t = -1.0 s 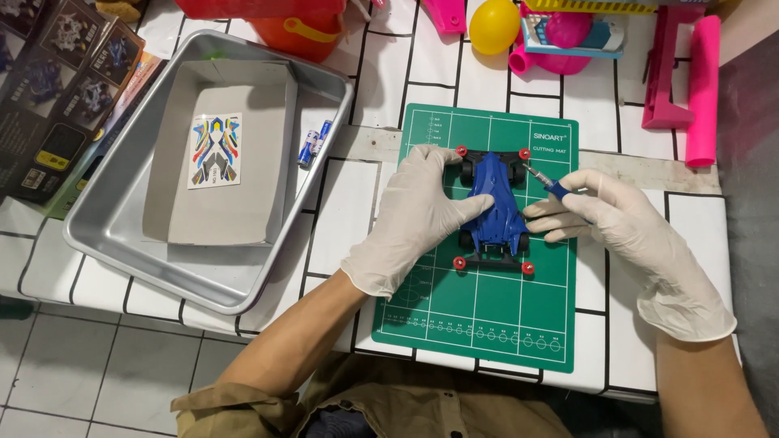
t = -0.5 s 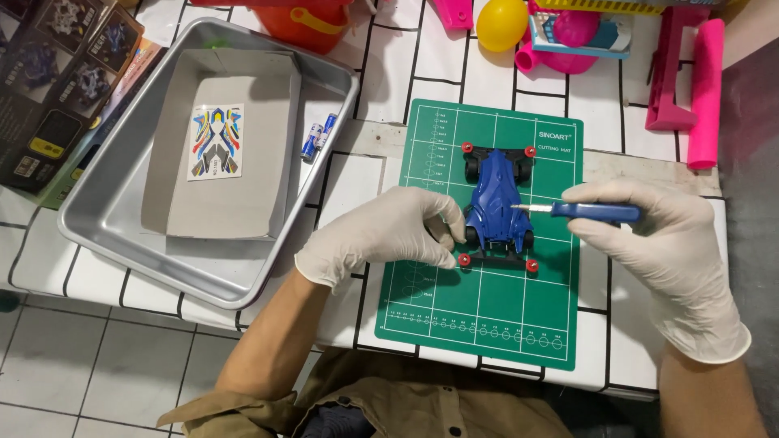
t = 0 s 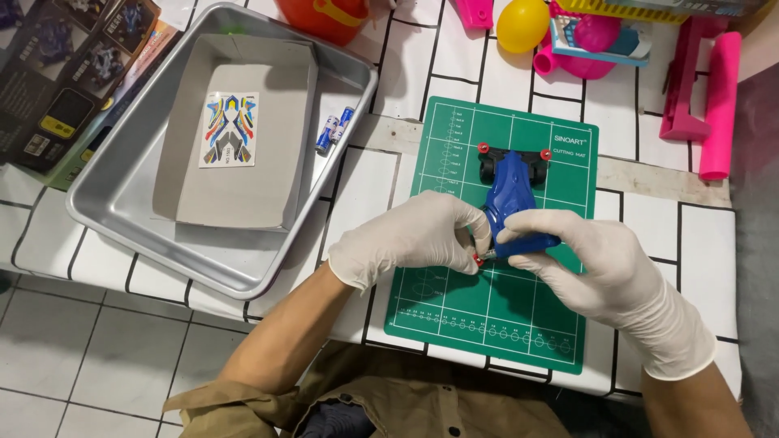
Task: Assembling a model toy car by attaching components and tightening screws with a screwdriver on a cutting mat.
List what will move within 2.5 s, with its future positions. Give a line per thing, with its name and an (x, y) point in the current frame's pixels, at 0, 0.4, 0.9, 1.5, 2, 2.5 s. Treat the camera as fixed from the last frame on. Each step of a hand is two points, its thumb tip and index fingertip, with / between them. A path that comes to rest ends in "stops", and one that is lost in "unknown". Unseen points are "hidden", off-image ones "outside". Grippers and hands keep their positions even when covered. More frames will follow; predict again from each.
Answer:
blue-handled screwdriver: (521, 246) (512, 256) (506, 257) hidden hidden (497, 259)
right hand: (510, 261)/(509, 228) (509, 262)/(505, 239) (505, 263)/(502, 241) (507, 265)/(477, 249) (496, 261)/(485, 245) (510, 265)/(493, 228)

